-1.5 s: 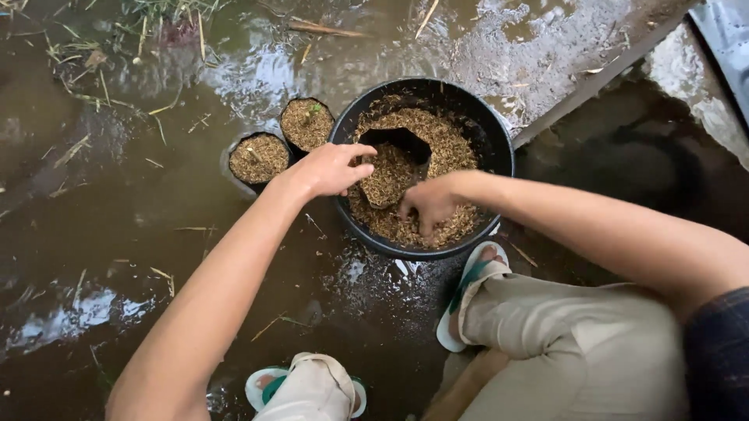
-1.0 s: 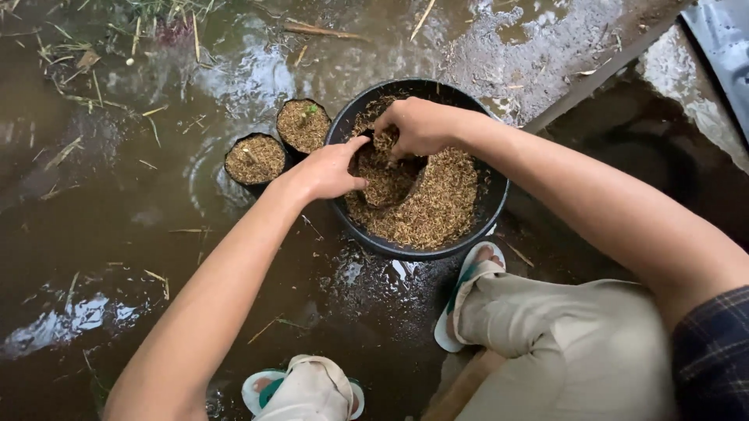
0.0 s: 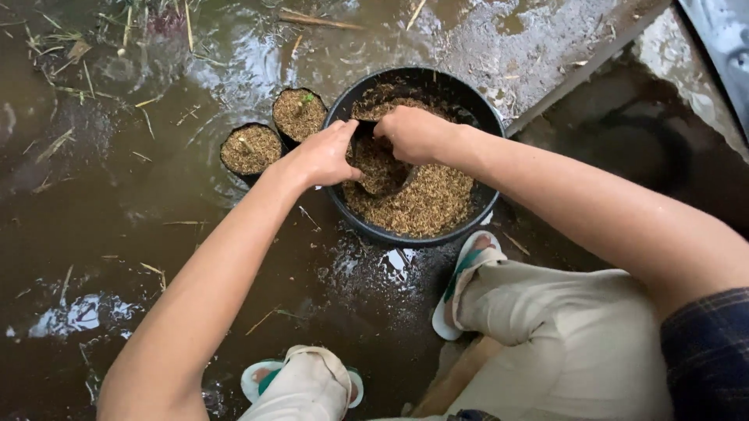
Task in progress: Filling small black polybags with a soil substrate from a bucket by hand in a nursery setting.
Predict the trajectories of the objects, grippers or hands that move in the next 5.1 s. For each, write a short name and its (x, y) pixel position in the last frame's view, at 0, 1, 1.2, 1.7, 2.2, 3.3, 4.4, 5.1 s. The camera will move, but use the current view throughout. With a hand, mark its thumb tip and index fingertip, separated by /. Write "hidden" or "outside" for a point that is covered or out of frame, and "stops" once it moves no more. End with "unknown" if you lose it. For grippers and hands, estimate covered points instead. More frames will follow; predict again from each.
black polybag with soil substrate: (379, 161) (376, 166) (378, 163) (378, 173) (384, 160) (366, 181) (381, 180) (371, 170)
left hand: (359, 178)/(352, 122) (365, 172)/(360, 131) (365, 171)/(358, 130) (361, 163)/(363, 122) (369, 167)/(371, 128) (358, 167)/(354, 142) (353, 148)/(354, 145) (355, 165)/(351, 134)
right hand: (403, 146)/(383, 140) (393, 151)/(386, 150) (404, 151)/(395, 150) (379, 149)/(372, 151) (402, 147)/(397, 147) (378, 152)/(376, 152) (382, 148)/(375, 150) (392, 153)/(392, 151)

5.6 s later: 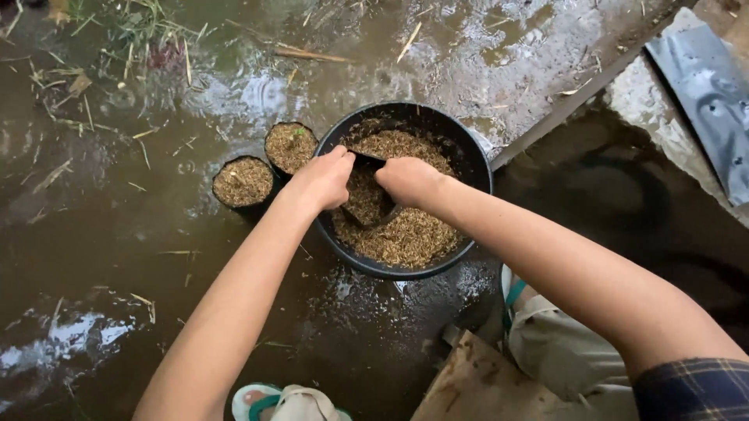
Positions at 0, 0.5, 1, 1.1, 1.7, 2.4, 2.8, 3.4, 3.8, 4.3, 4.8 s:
left hand: (331, 187)/(344, 166) (331, 188)/(344, 160) (341, 188)/(350, 161) (334, 189)/(347, 158) (337, 183)/(349, 161) (343, 181)/(348, 166) (348, 181)/(354, 166) (346, 183)/(353, 166) (345, 185)/(354, 167) (342, 186)/(353, 151) (346, 197)/(344, 155)
right hand: (398, 187)/(395, 188) (391, 174)/(384, 173) (389, 178)/(382, 178) (391, 177)/(382, 172) (386, 174)/(370, 169) (413, 231)/(442, 229) (389, 253)/(405, 226) (401, 255)/(406, 250) (410, 247)/(410, 242) (398, 197)/(388, 191) (376, 175)/(361, 162)

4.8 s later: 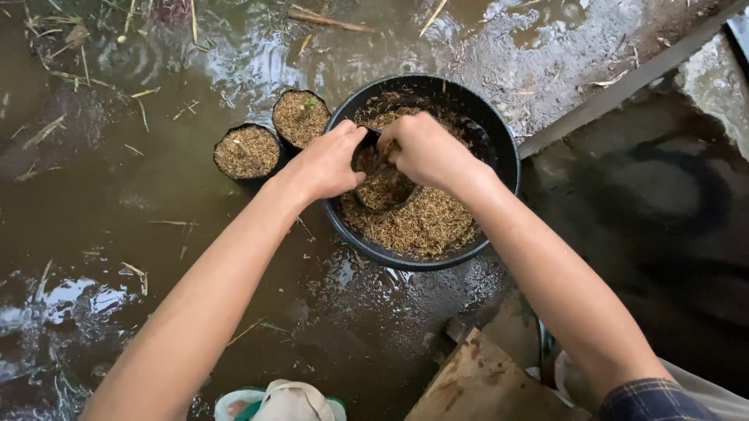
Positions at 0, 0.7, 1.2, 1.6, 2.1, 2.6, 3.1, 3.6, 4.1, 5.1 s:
left hand: (360, 179)/(362, 133) (360, 180)/(361, 135) (357, 179)/(365, 137) (356, 179)/(365, 135) (356, 179)/(365, 132) (357, 179)/(365, 133) (356, 180)/(363, 132) (356, 180)/(367, 133) (354, 179)/(367, 136) (323, 177)/(335, 132)
right hand: (396, 159)/(381, 142) (398, 166)/(381, 153) (403, 167)/(389, 160) (403, 167)/(388, 160) (402, 170)/(395, 164) (404, 167)/(393, 165) (396, 159)/(381, 153) (402, 200)/(401, 196) (395, 183)/(384, 164) (390, 197)/(391, 192)

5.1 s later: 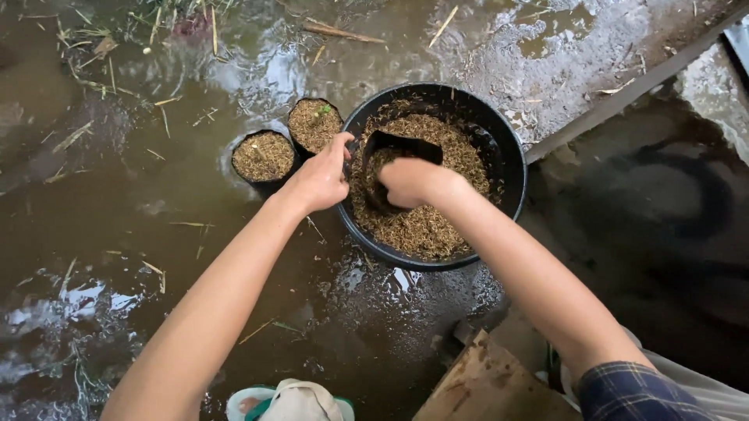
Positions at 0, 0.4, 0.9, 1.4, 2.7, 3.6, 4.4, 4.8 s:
left hand: (336, 181)/(347, 139) (347, 185)/(361, 141) (347, 160)/(354, 152) (346, 164)/(352, 160) (341, 141)/(350, 134) (372, 153)/(363, 132) (358, 156)/(359, 135) (358, 156)/(359, 138)
right hand: (401, 201)/(401, 197) (393, 203)/(394, 200) (402, 192)/(410, 198) (405, 196)/(410, 197) (408, 190)/(414, 191) (400, 181)/(404, 180) (390, 197)/(400, 195) (390, 200)/(398, 197)

